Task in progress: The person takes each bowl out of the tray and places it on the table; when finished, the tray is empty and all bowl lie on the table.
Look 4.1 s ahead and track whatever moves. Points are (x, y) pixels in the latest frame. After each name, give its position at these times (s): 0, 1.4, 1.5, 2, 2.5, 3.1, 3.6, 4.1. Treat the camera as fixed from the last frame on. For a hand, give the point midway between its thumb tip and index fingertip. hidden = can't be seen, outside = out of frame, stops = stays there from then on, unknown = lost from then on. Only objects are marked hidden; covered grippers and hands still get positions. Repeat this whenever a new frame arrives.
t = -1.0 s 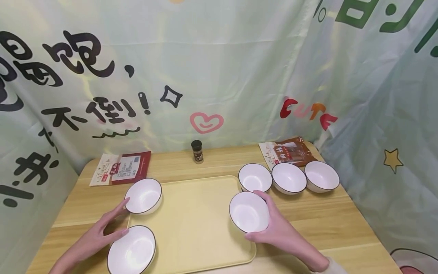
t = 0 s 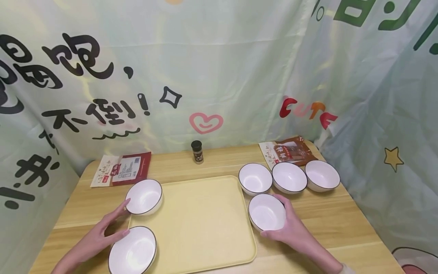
left hand: (130, 214) (123, 220) (122, 223) (122, 236) (124, 246) (125, 251) stops
right hand: (272, 214) (272, 194) (268, 192) (236, 189) (200, 187) (166, 188) (156, 193) (148, 196)

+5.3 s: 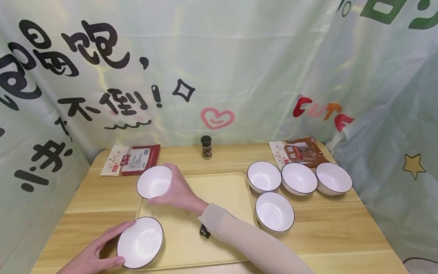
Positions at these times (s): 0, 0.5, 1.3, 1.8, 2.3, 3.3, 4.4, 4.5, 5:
white bowl with dark rim: (155, 183) (172, 180) (193, 184) (207, 185) (230, 184) (277, 184) (316, 199) (319, 202) (319, 211)
right hand: (159, 183) (176, 178) (197, 183) (211, 185) (233, 184) (282, 184) (324, 200) (327, 202) (328, 212)

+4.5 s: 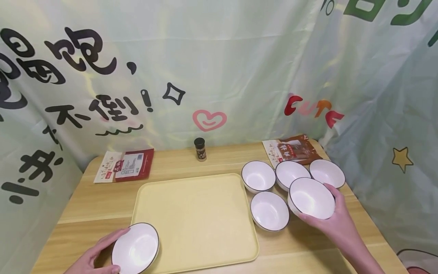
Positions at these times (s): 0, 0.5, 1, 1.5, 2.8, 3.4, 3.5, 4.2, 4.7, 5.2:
white bowl with dark rim: (311, 199) (313, 208) (311, 209) (309, 211) stops
left hand: (128, 246) (128, 245) (127, 246) (128, 246) (128, 242) (115, 222) (115, 219) (131, 207) (137, 206) (139, 206)
right hand: (320, 199) (322, 209) (319, 211) (317, 213) (323, 200) (300, 187) (295, 187) (231, 198) (185, 220) (151, 244)

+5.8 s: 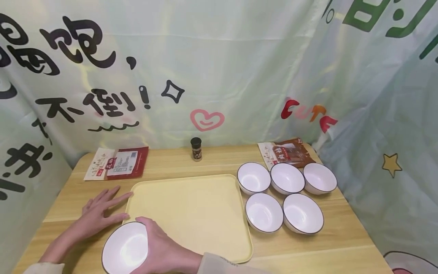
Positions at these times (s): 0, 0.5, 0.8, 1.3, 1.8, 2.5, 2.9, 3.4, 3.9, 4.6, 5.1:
white bowl with dark rim: (127, 248) (126, 249) (128, 250) (134, 246) (154, 232) (178, 218) (198, 206) (219, 195) (243, 187) (281, 183) (309, 184)
right hand: (133, 247) (131, 249) (133, 250) (140, 247) (159, 234) (183, 218) (203, 207) (225, 196) (248, 187) (287, 182) (316, 184)

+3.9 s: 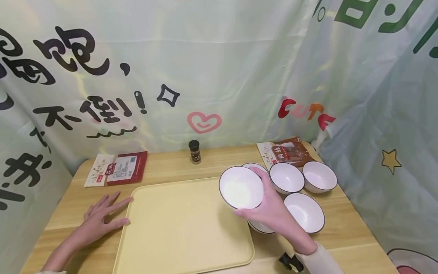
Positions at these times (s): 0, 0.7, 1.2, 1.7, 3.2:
white bowl with dark rim: (241, 189) (279, 183) (308, 183) (335, 191) (343, 211)
right hand: (246, 189) (285, 183) (315, 183) (343, 189) (353, 210)

